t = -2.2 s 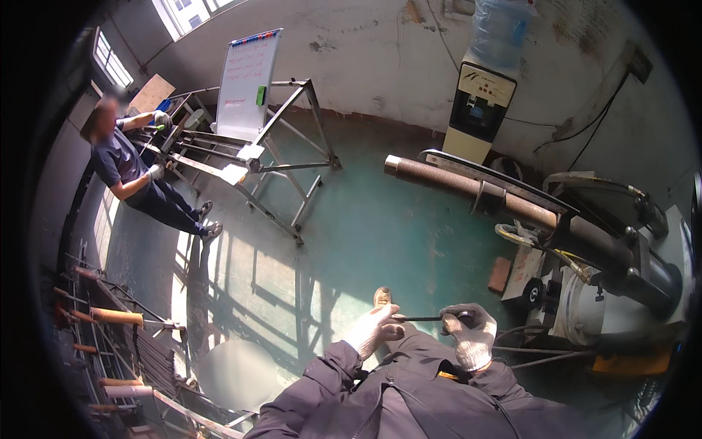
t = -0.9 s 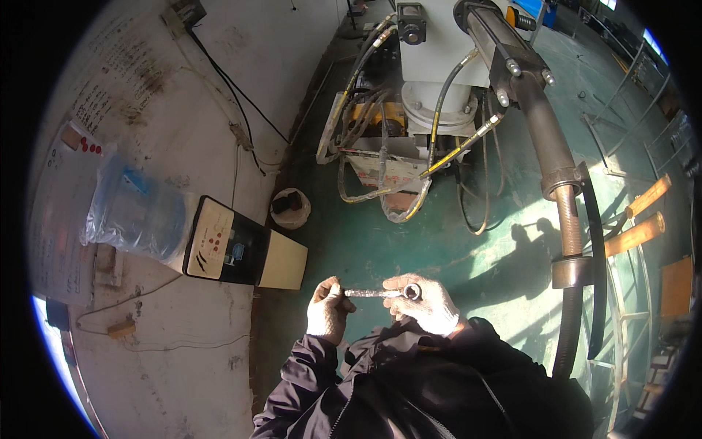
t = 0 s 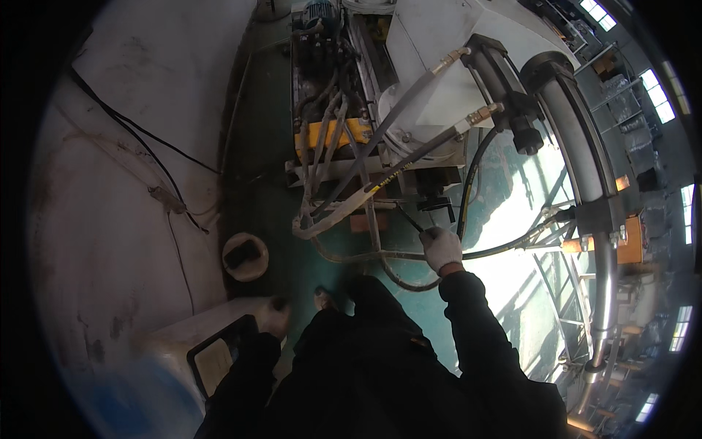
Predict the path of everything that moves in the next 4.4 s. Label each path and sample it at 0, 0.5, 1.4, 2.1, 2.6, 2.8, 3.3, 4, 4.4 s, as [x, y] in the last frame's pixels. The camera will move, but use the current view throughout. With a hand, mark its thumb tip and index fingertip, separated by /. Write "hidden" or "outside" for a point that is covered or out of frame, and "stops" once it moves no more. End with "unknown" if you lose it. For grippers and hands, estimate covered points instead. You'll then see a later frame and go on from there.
metal combination wrench: [417, 225] [403, 181] [404, 170] [399, 163] [386, 139] [380, 139] [366, 140] [402, 180] [398, 186]
left hand: [286, 306]/[283, 298] [287, 302]/[286, 302] [276, 283]/[275, 285] [277, 278]/[276, 278] [269, 271]/[270, 270] [272, 266]/[272, 266] [293, 286]/[292, 286] [293, 299]/[293, 299] [295, 296]/[294, 297]
right hand: [423, 234]/[427, 236] [406, 185]/[409, 188] [406, 167]/[413, 170] [403, 155]/[404, 155] [384, 135]/[389, 135] [373, 133]/[379, 134] [363, 145]/[370, 148] [400, 182]/[401, 176] [395, 189]/[394, 181]

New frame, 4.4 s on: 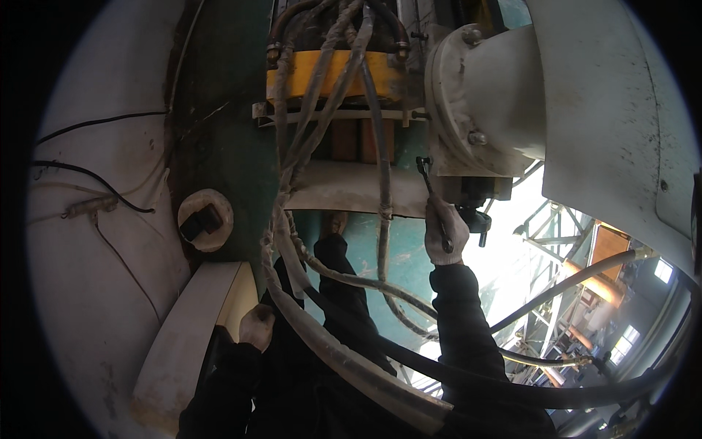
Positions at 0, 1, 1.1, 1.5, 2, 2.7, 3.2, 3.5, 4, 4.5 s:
metal combination wrench: [437, 205] [435, 200] [442, 193] [413, 127] [448, 194] [431, 207] [427, 207] [426, 207] [412, 129] [445, 206]
left hand: [271, 315]/[269, 310] [270, 309]/[270, 308] [269, 311]/[269, 309] [276, 305]/[274, 304] [288, 307]/[286, 306] [278, 305]/[277, 303] [277, 304]/[275, 301] [278, 304]/[276, 302] [282, 300]/[282, 298] [290, 305]/[285, 303]
right hand: [429, 207]/[432, 197] [430, 200]/[433, 192] [436, 189]/[438, 184] [407, 100]/[412, 97] [448, 193]/[450, 183] [427, 212]/[430, 203] [424, 214]/[427, 205] [423, 213]/[425, 203] [401, 93]/[409, 93] [446, 217]/[449, 209]

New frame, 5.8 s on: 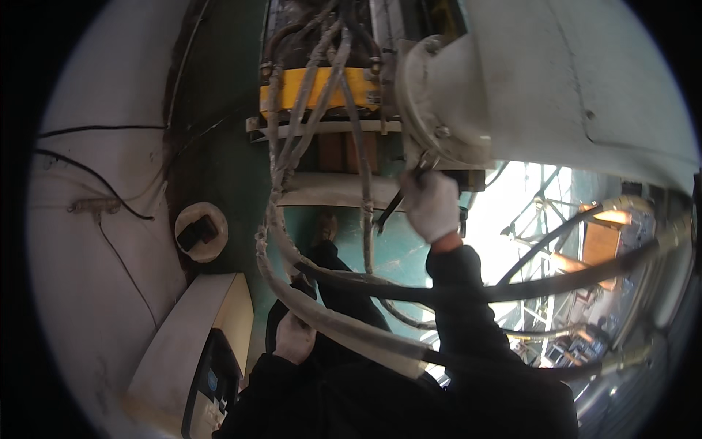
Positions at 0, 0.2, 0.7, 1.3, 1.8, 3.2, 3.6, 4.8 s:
metal combination wrench: [399, 198] [363, 288] [295, 324] [320, 337] [329, 332] hidden [363, 338] [608, 290]
left hand: [310, 312]/[313, 307] [358, 337]/[357, 322] [293, 336]/[289, 333] [318, 344]/[313, 346] [326, 344]/[321, 342] [341, 353]/[329, 346] [366, 354]/[347, 343] [598, 305]/[599, 295]
right hand: [397, 171]/[404, 178] [363, 318]/[362, 307] [466, 295]/[470, 289] [465, 205]/[458, 211] [425, 211]/[437, 212] [441, 340]/[443, 336] [456, 355]/[455, 349] [576, 310]/[571, 309]

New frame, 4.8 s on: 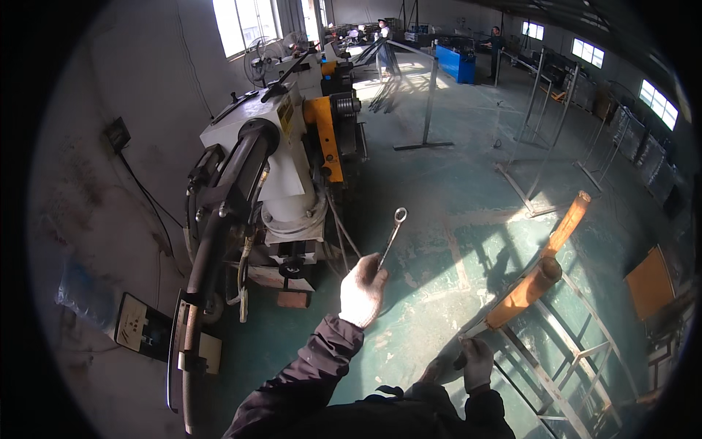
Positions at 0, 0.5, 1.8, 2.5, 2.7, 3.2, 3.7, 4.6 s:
metal combination wrench: [388, 246] [256, 101] hidden hidden hidden hidden hidden hidden
left hand: [386, 271]/[380, 260] [255, 113]/[250, 106] [426, 149]/[425, 149] [515, 161]/[513, 162] [530, 172]/[527, 173] [569, 194]/[567, 194] [602, 196]/[601, 198] [638, 204]/[635, 204]
right hand: [466, 340]/[462, 344] [447, 269]/[446, 273] [489, 157]/[488, 162] [496, 249]/[493, 256] [531, 241]/[525, 247] [623, 218]/[621, 225] [645, 227]/[645, 233] [665, 258]/[665, 262]

